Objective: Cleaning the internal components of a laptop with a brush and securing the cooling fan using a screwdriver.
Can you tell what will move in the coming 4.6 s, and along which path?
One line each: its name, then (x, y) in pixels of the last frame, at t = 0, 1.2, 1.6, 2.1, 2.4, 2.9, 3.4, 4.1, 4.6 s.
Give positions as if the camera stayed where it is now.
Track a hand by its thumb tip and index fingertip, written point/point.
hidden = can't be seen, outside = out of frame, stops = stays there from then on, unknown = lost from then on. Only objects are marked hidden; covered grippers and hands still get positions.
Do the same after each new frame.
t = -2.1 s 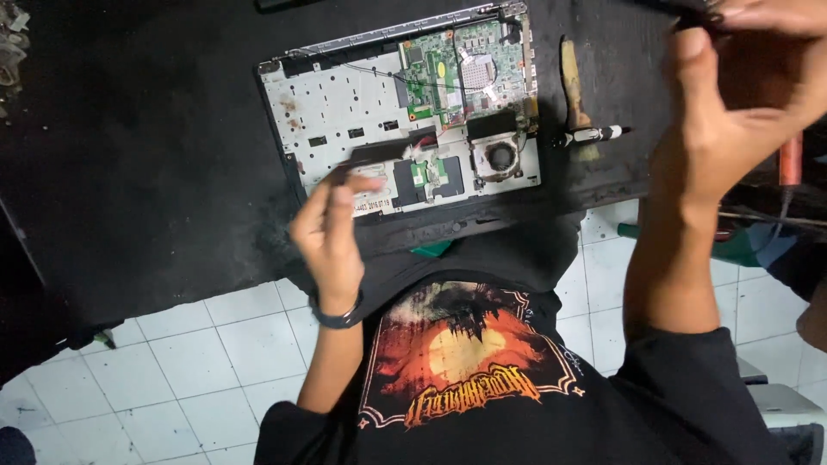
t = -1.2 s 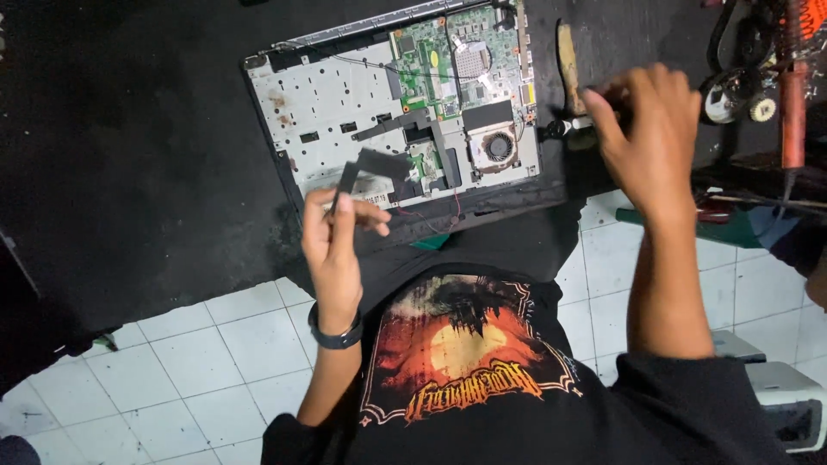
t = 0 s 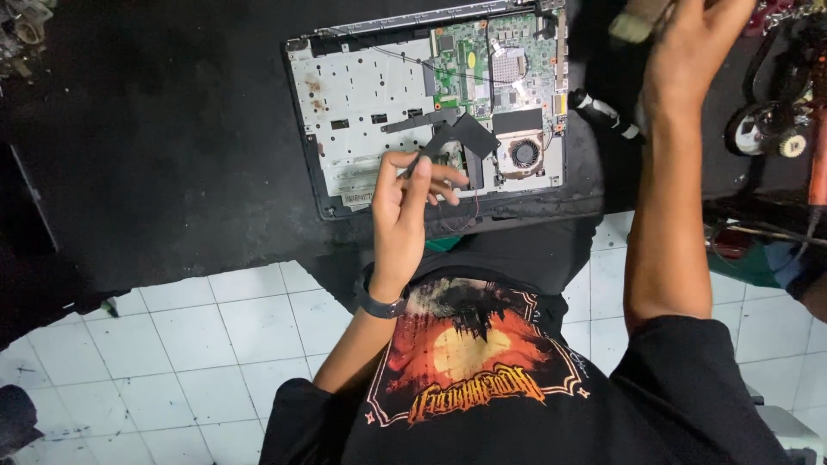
black L-shaped speaker module with wide body: (461, 130) (445, 122) (447, 125) (443, 159) (436, 184) (454, 165) (426, 154) (402, 164) (389, 162)
wooden-handled paintbrush: (646, 10) (498, 154) (531, 150) (511, 115) (507, 154) (508, 164) (490, 190) (548, 121) (509, 179)
left hand: (424, 171)/(429, 175) (396, 158)/(414, 159) (397, 157)/(399, 161) (445, 173)/(413, 148) (417, 171)/(411, 164) (438, 197)/(434, 169) (424, 182)/(424, 162) (403, 177)/(405, 172) (387, 166)/(391, 161)
right hand: outside (498, 159)/(515, 140) (506, 164)/(524, 140) (497, 125)/(522, 112) (489, 164)/(483, 168) (458, 178)/(489, 134) (477, 197)/(491, 176) (534, 123)/(544, 122) (499, 178)/(506, 170)

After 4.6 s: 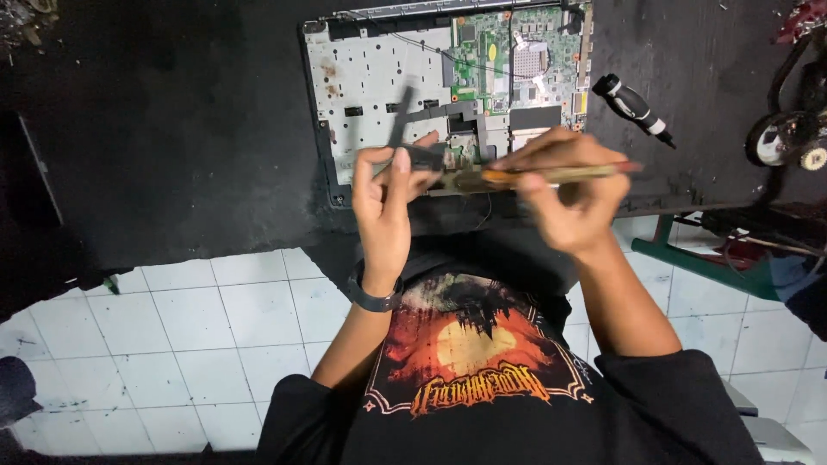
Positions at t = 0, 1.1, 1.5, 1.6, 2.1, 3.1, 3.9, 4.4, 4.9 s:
black L-shaped speaker module with wide body: (410, 151) (403, 151) (371, 182) (375, 183) (406, 193) (530, 105) stops
slim black angled speaker module: (446, 111) (446, 111) (446, 111) (446, 111) (446, 111) (465, 125) (458, 157) (470, 134) (460, 148)
wooden-handled paintbrush: (532, 176) (525, 182) (669, 73) (663, 66) (651, 76) (665, 60) (545, 151) (581, 138) (608, 107)
left hand: (401, 156)/(406, 152) (395, 158)/(397, 165) (364, 191)/(356, 182) (367, 193)/(359, 180) (404, 207)/(394, 184) (427, 132)/(432, 114) (442, 171)/(447, 139) (428, 167)/(437, 134) (408, 170)/(421, 144)
right hand: (518, 174)/(525, 167) (515, 159)/(518, 172) (670, 37)/(688, 52) (668, 26)/(705, 24) (472, 185)/(472, 184) (653, 38)/(710, 57) (525, 134)/(533, 122) (555, 129)/(554, 127) (597, 91)/(595, 101)

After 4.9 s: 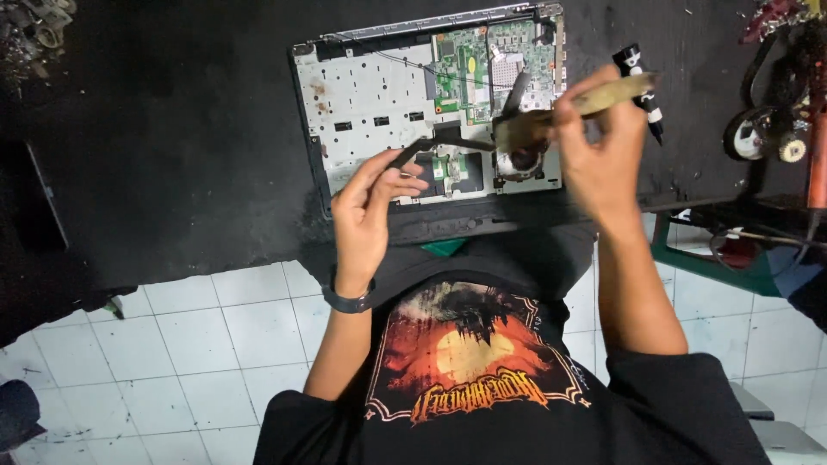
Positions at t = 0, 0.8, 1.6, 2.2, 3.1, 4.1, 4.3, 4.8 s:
slim black angled speaker module: (421, 146) (424, 146) (426, 148) (417, 147) (337, 178) (315, 178) stops
wooden-handled paintbrush: (571, 110) (476, 189) (518, 154) (499, 138) (395, 222) (349, 251) stops
left hand: (394, 178)/(405, 153) (425, 183)/(425, 150) (420, 186)/(419, 156) (404, 180)/(412, 156) (339, 210)/(343, 185) (300, 197)/(291, 169) (306, 196)/(296, 168) (311, 193)/(299, 168)
right hand: (567, 97)/(566, 106) (453, 199)/(455, 179) (478, 151)/(483, 142) (487, 127)/(492, 141) (405, 213)/(391, 192) (354, 219)/(341, 211) (352, 219)/(340, 210) (368, 210)/(345, 212)

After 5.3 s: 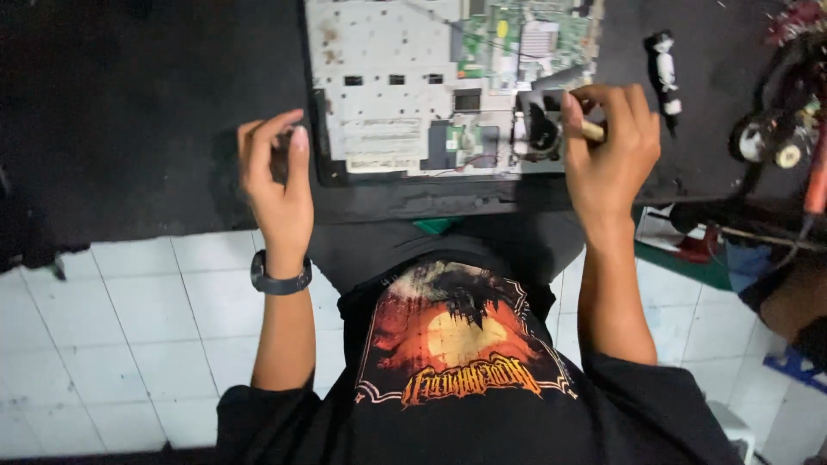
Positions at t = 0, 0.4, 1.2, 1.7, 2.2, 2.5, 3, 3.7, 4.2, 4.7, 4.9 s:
black L-shaped speaker module with wide body: (543, 103) (543, 80) (538, 128) (560, 120) (626, 155) (581, 200) (588, 193) (577, 180) (578, 180) (571, 156) (570, 149)
wooden-handled paintbrush: (588, 128) (562, 110) (584, 178) (576, 177) (663, 199) (647, 258) (639, 255) (633, 217) (638, 207) (622, 130) (620, 126)
left hand: (300, 132)/(304, 115) (375, 147)/(382, 139) (480, 166)/(487, 151) (445, 153)/(451, 145) (467, 146)/(475, 121) (579, 163)/(610, 117) (604, 159)/(623, 143) (609, 154)/(608, 156) (604, 154)/(599, 156) (582, 150)/(585, 134) (579, 153)/(582, 133)
right hand: (564, 96)/(571, 100) (533, 100)/(569, 99) (559, 143)/(535, 137) (557, 141)/(552, 137) (616, 161)/(646, 148) (620, 199)/(614, 206) (634, 185)/(611, 194) (590, 171)/(618, 152) (607, 165)/(617, 156) (601, 137)/(609, 122) (602, 133)/(608, 118)

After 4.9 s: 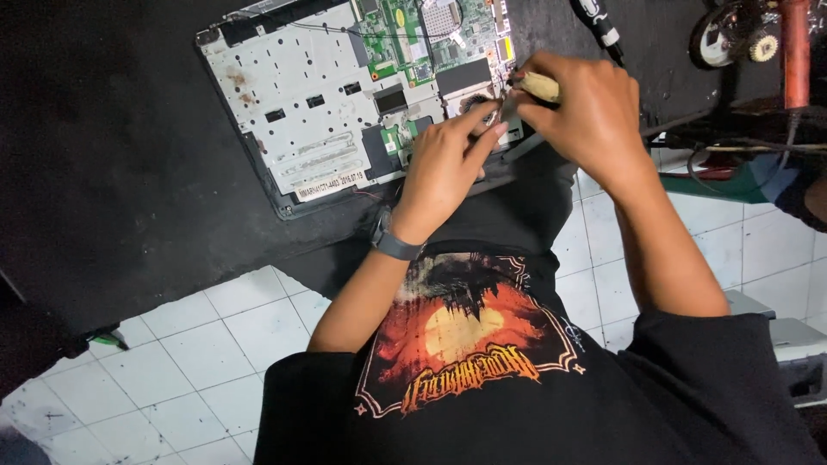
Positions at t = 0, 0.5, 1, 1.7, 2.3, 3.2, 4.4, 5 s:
wooden-handled paintbrush: (540, 87) (544, 83) (533, 84) (534, 75) (531, 74) (520, 73) (553, 85) (557, 100)
left hand: (500, 129)/(503, 106) (504, 136)/(490, 109) (500, 147)/(492, 104) (503, 145)/(489, 98) (503, 145)/(490, 94) (501, 147)/(490, 90) (465, 141)/(464, 90) (472, 150)/(458, 115)
right hand: (524, 100)/(526, 82) (531, 96)/(529, 78) (516, 96)/(520, 78) (525, 93)/(518, 87) (524, 95)/(522, 85) (517, 92)/(521, 69) (535, 98)/(541, 91) (523, 100)/(543, 101)

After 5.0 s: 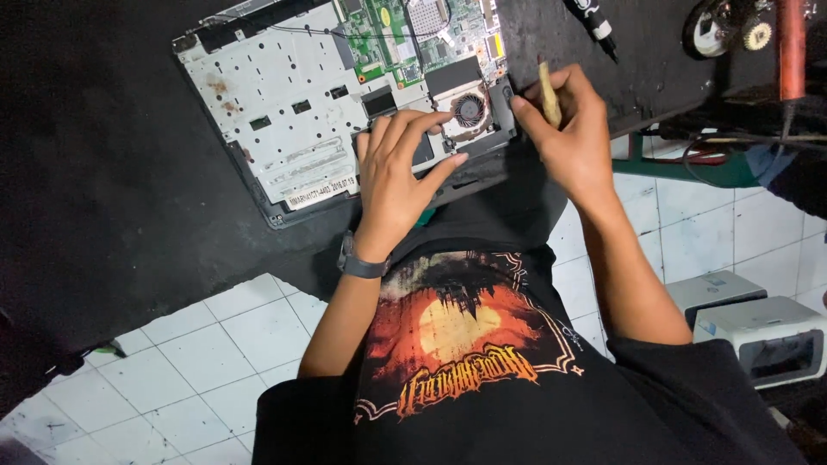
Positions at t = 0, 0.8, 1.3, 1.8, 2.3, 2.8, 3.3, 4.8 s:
wooden-handled paintbrush: (550, 99) (533, 101) (529, 104) (529, 102) (532, 106) (578, 123) (590, 67) (541, 121)
left hand: (464, 154)/(449, 118) (459, 150)/(450, 121) (462, 151)/(452, 123) (459, 151)/(453, 124) (457, 148)/(453, 123) (436, 134)/(439, 107) (428, 131)/(429, 101) (429, 133)/(421, 94)
right hand: (515, 100)/(536, 101) (502, 103)/(532, 95) (495, 111)/(524, 97) (498, 109)/(527, 105) (498, 113)/(529, 88) (583, 96)/(556, 97) (596, 62)/(592, 64) (531, 135)/(530, 137)

